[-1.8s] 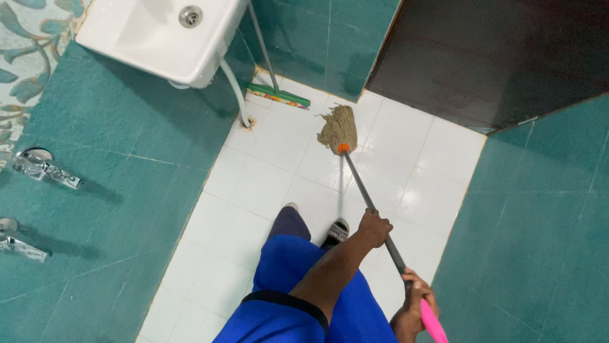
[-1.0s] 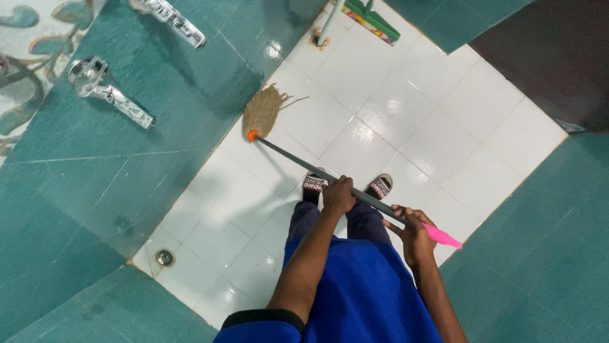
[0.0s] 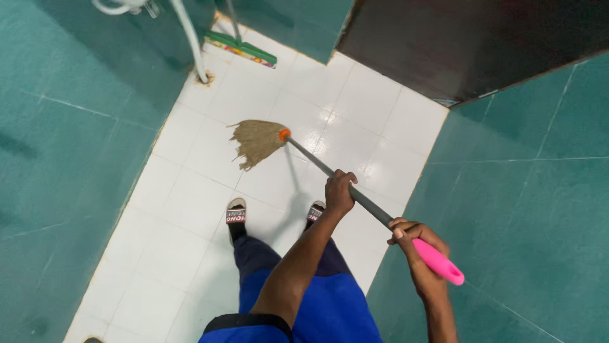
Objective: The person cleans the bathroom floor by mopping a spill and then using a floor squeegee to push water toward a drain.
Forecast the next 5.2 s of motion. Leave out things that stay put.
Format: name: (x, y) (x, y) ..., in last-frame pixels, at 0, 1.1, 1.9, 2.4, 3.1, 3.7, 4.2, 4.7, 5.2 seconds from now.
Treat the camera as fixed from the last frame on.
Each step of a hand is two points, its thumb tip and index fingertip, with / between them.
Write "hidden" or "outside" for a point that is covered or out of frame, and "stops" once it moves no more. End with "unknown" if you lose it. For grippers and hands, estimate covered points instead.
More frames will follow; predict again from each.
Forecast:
string mop with grey pole: (319, 164) (242, 244) (386, 220) (465, 218) (320, 277) (274, 302) (415, 223) (521, 227) (469, 185)
pink mop handle grip: (438, 262) (372, 310) (540, 309) outside (462, 337) (362, 323) (546, 342) (543, 335) (457, 226)
left hand: (351, 188)/(353, 181) (286, 263)/(284, 255) (405, 232)/(405, 226) (471, 246)/(475, 236) (351, 286)/(351, 273) (288, 290)/(290, 282) (407, 231)/(414, 226) (485, 261)/(502, 246) (477, 226)/(481, 206)
right hand: (397, 231)/(396, 241) (337, 289)/(340, 297) (490, 281)/(493, 291) (543, 305)/(536, 311) (423, 310)/(424, 312) (332, 328)/(342, 329) (504, 316)/(509, 323) (518, 302)/(529, 306) (417, 199)/(430, 188)

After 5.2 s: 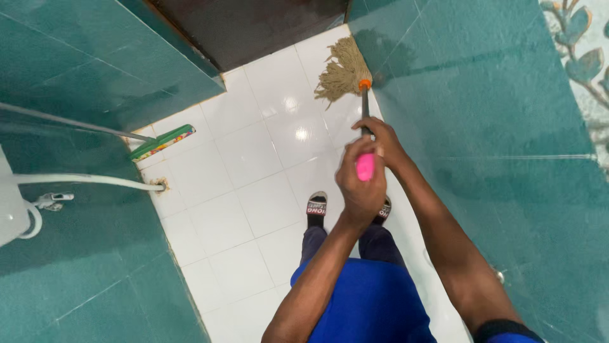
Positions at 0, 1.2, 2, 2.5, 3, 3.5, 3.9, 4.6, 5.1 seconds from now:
string mop with grey pole: (365, 110) (439, 338) (397, 296) (288, 202) (307, 329) outside (318, 322) (316, 334) outside
pink mop handle grip: (365, 167) (402, 318) (326, 301) (183, 263) outside outside outside outside outside
left hand: (380, 151)/(367, 135) (407, 288)/(415, 292) (351, 292)/(357, 306) (188, 234)/(199, 238) (245, 308)/(249, 324) outside outside (334, 341)/outside outside
right hand: (353, 147)/(356, 128) (389, 300)/(394, 301) (354, 255)/(355, 259) (240, 193)/(256, 200) (276, 279)/(282, 280) outside (329, 272)/(325, 284) (316, 295)/(314, 306) (309, 333)/(305, 338)

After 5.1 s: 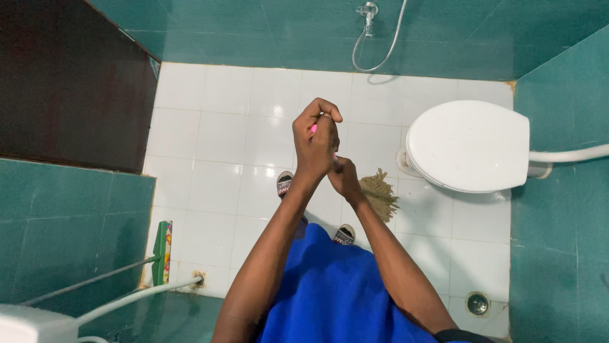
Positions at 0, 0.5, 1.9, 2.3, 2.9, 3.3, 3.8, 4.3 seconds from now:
string mop with grey pole: (362, 187) (372, 194) (393, 200) (372, 201) (350, 189) (277, 137) (171, 107) (239, 94)
pink mop handle grip: (314, 129) (342, 151) (400, 165) (405, 206) (379, 228) (325, 177) (188, 128) (265, 125)
left hand: (326, 117)/(338, 122) (355, 147)/(364, 157) (414, 160)/(414, 169) (419, 214)/(416, 213) (388, 225)/(369, 226) (324, 164)/(308, 166) (205, 102)/(182, 107) (276, 98)/(267, 121)
right hand: (326, 165)/(331, 171) (335, 174)/(340, 180) (360, 177)/(371, 162) (362, 195)/(367, 187) (352, 193)/(352, 193) (292, 147)/(292, 145) (201, 143)/(209, 137) (260, 140)/(267, 135)

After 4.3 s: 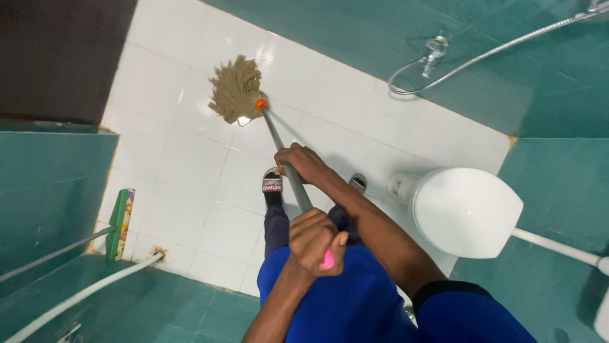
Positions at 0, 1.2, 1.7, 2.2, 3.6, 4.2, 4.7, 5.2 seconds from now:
string mop with grey pole: (278, 141) (401, 150) (202, 137) (286, 146) (407, 150) (242, 175) (363, 299) outside
pink mop handle grip: (327, 258) (371, 219) (245, 258) (291, 262) (354, 222) (146, 302) outside outside
left hand: (348, 229)/(328, 245) (409, 208)/(376, 221) (258, 217)/(249, 246) (301, 224)/(296, 246) (390, 192)/(365, 221) (89, 287)/(147, 290) (372, 325)/outside outside
right hand: (277, 174)/(287, 169) (354, 155)/(366, 165) (209, 164)/(224, 157) (272, 177)/(281, 172) (339, 143)/(351, 159) (210, 187)/(228, 185) (342, 268)/(347, 270) (370, 304)/(373, 316)

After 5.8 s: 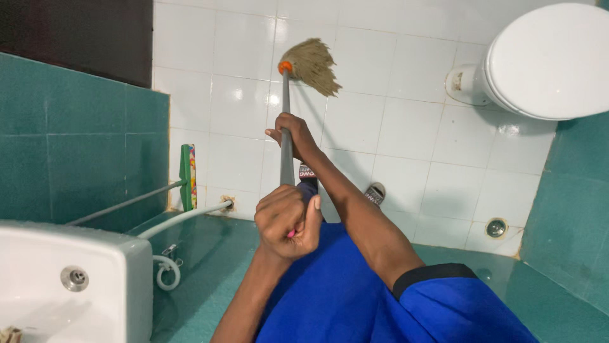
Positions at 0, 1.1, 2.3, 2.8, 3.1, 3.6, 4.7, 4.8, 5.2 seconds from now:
string mop with grey pole: (286, 110) (443, 211) outside outside outside outside (267, 35) (225, 8) outside
pink mop handle grip: (291, 232) (411, 224) outside outside outside outside outside outside outside
left hand: (318, 193)/(292, 225) (437, 213)/(409, 226) outside outside outside outside (268, 10)/(261, 13) outside outside
right hand: (267, 132)/(282, 134) (417, 202)/(420, 199) outside outside outside outside outside outside outside

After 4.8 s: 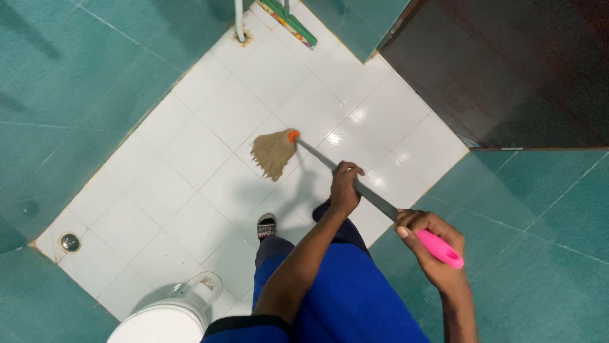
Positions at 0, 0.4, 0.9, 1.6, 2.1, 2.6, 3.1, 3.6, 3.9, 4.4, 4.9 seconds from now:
string mop with grey pole: (328, 163) (404, 168) (274, 159) (197, 181) (345, 150) (335, 196) (160, 243) (158, 266) (178, 264) (224, 247) (271, 212)
pink mop handle grip: (439, 248) (486, 319) (346, 277) (286, 187) (478, 240) (468, 302) (233, 284) (227, 300) (263, 340) outside (484, 302)
left hand: (357, 183)/(362, 176) (416, 214)/(425, 210) (304, 199)/(310, 194) (244, 184)/(241, 173) (383, 170)/(385, 162) (370, 227)/(375, 217) (211, 241)/(211, 235) (215, 240)/(214, 235) (236, 223)/(234, 234) (287, 206)/(281, 224) (329, 208)/(319, 213)
right hand: (400, 229)/(407, 237) (495, 297)/(479, 304) (362, 265)/(351, 266) (263, 181)/(269, 190) (440, 211)/(439, 224) (474, 286)/(468, 284) (224, 267)/(226, 277) (202, 293)/(211, 295) (227, 331)/(244, 327) outside (500, 302)/(472, 300)

